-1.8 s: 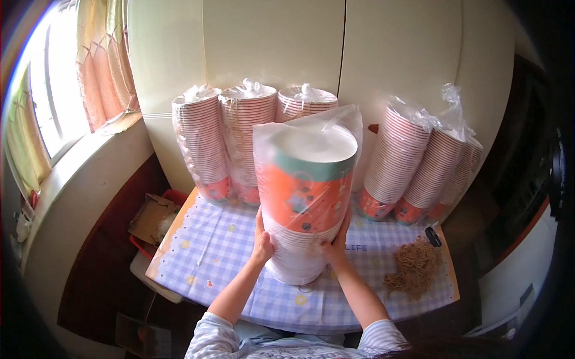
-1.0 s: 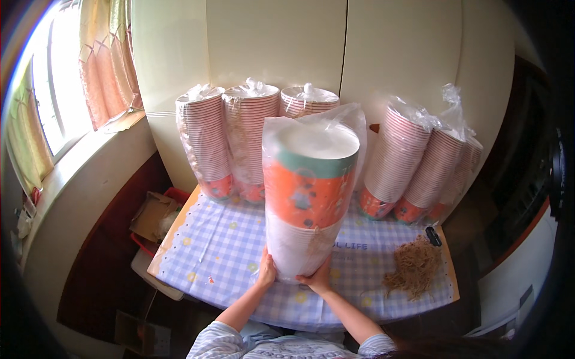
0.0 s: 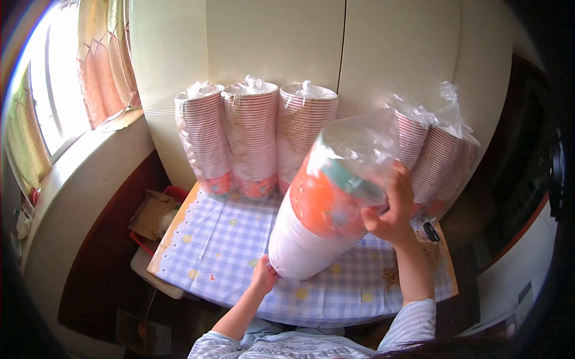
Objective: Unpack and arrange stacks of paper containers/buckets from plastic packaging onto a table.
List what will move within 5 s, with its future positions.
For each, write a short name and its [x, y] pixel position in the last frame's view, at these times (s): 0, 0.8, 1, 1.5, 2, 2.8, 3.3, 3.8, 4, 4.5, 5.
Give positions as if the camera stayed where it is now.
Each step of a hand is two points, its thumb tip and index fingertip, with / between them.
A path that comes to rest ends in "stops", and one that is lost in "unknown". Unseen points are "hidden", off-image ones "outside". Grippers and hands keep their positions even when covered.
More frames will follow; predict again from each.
stack of paper buckets: [327, 205] [297, 232] [281, 217] [295, 213] [350, 230] [365, 213] [358, 224] stops
clear plastic bag: [334, 188] [311, 233] [295, 224] [298, 226] [346, 253] [365, 264] [360, 251] [364, 237] [366, 224] [374, 199] [373, 181]
left hand: [265, 255]/[276, 254] [216, 224]/[214, 228] [219, 189]/[207, 188] [318, 141]/[310, 138] [416, 204]/[411, 195] [382, 245]/[393, 230] [373, 251]/[370, 231] [384, 201]/[375, 194] [387, 175]/[376, 175] [371, 146]/[361, 139] [337, 160]/[327, 153]
right hand: [359, 208]/[370, 175] [380, 268]/[380, 254] [352, 270]/[349, 259] [333, 273]/[316, 269] [395, 276]/[401, 254] [383, 255]/[387, 243] [398, 246]/[398, 220] [413, 211]/[412, 204] [409, 188]/[409, 180] [418, 172]/[404, 160] [421, 126]/[405, 107]

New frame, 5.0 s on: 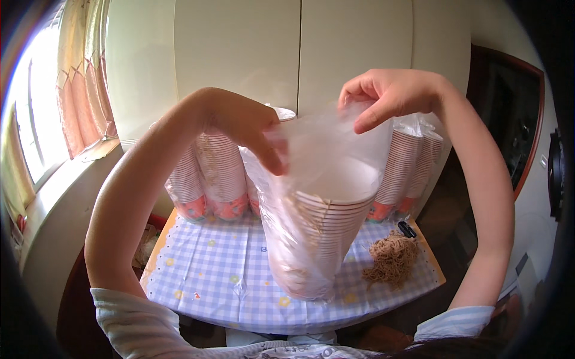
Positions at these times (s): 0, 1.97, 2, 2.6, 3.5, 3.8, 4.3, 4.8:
clear plastic bag: [320, 184] [308, 178] [322, 179] [316, 170] [328, 143] [330, 145] [338, 165] [324, 155]
left hand: [285, 170]/[281, 166] [283, 102]/[283, 86] [289, 104]/[287, 86] [242, 119]/[250, 107] outside outside [376, 112]/[340, 78] [342, 90]/[341, 96]
right hand: [356, 131]/[343, 118] [284, 197]/[268, 189] [282, 201]/[267, 193] [363, 141]/[368, 149] outside outside outside [343, 151]/[351, 100]

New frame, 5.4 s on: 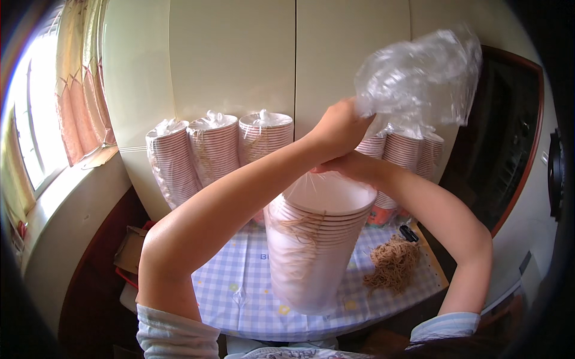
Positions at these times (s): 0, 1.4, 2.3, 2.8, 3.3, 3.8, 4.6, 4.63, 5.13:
clear plastic bag: [328, 188] [326, 196] [333, 172] [333, 156] [300, 153] [327, 160] [347, 198] [349, 198] [364, 199]
left hand: [374, 112]/[366, 112] [356, 167]/[341, 166] [313, 202]/[308, 170] [347, 205]/[315, 193] [331, 205]/[314, 201] [353, 185]/[336, 170] [326, 165]/[328, 160] stops
right hand: [307, 168]/[298, 157] [303, 209]/[304, 203] [321, 140]/[314, 133] [314, 157]/[310, 157] [298, 172]/[290, 175] [313, 148]/[304, 139] [358, 177]/[358, 128] [360, 171]/[359, 125] [452, 80]/[447, 74]

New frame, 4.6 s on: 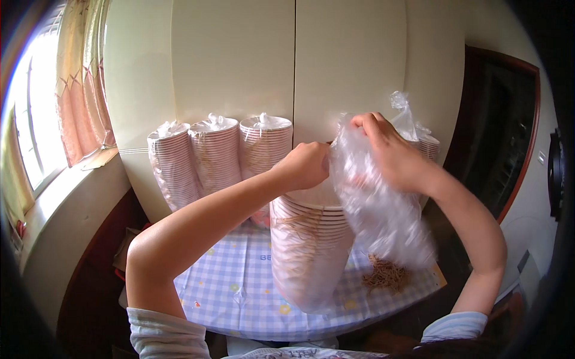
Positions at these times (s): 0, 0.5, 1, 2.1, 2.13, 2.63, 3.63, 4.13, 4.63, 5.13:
clear plastic bag: [348, 197] [362, 197] [358, 195] [338, 199] [338, 200] [338, 197] [339, 195] [332, 192] [316, 190] [320, 190]
left hand: [324, 167]/[326, 163] [323, 167]/[326, 165] [325, 171]/[328, 168] [333, 175]/[334, 172] [333, 175]/[333, 171] [341, 185]/[336, 177] [328, 208]/[334, 197] [358, 178]/[347, 139] [329, 96]/[350, 90] [314, 96]/[309, 100]
right hand: [358, 171]/[357, 128] [443, 85]/[439, 79] [413, 140]/[401, 126] [403, 199]/[394, 183] [405, 204]/[397, 192] [404, 189]/[391, 132] [399, 157]/[384, 132] [401, 123]/[395, 110] [335, 155]/[313, 169] [337, 163]/[335, 159]

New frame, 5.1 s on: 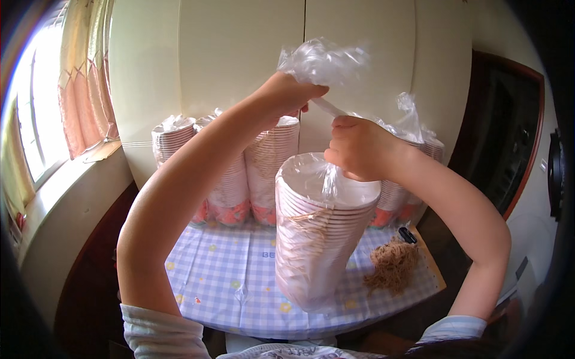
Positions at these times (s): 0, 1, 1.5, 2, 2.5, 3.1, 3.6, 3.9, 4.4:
clear plastic bag: [328, 188] [322, 192] [322, 193] [324, 192] [324, 191] [326, 196] [326, 195] [325, 204] [323, 209]
left hand: [326, 94]/[320, 98] [291, 168]/[297, 149] [308, 154]/[312, 139] [321, 150]/[322, 137] [306, 130]/[285, 105] [325, 141]/[318, 125] [339, 123]/[324, 122] [337, 160]/[326, 155] [317, 185]/[313, 182]
right hand: [346, 161]/[344, 158] [353, 141]/[339, 122] [332, 158]/[318, 120] [327, 156]/[317, 123] [324, 160]/[317, 131] [332, 121]/[333, 106] [334, 106]/[337, 92] [331, 132]/[342, 120] [332, 180]/[329, 175]

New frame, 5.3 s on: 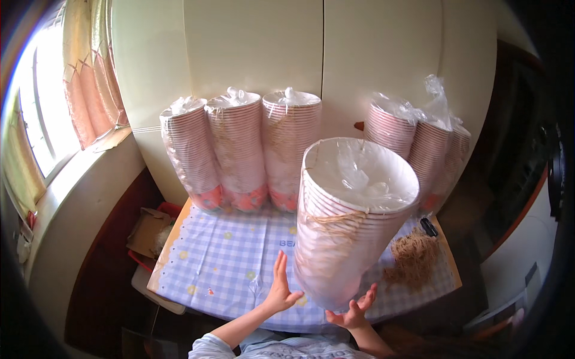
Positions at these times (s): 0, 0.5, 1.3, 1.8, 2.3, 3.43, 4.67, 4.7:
stack of paper buckets: [346, 224] [349, 222] [344, 212] [350, 186] [346, 168] [341, 151] stops
clear plastic bag: [350, 206] [352, 205] [348, 194] [352, 173] [348, 158] [342, 141] [340, 145] [340, 145]
left hand: [306, 291]/[284, 255] [341, 270]/[302, 218] [319, 283]/[293, 240] [329, 246]/[306, 219] [305, 259]/[289, 241] [309, 263]/[298, 245] [267, 261]/[260, 246] [258, 260]/[250, 246]
right hand: [326, 312]/[351, 299] [320, 286]/[346, 264] [318, 289]/[344, 269] [323, 255]/[349, 239] [326, 220]/[353, 207] [322, 193]/[343, 179] [308, 297]/[313, 278] [308, 299]/[312, 281]

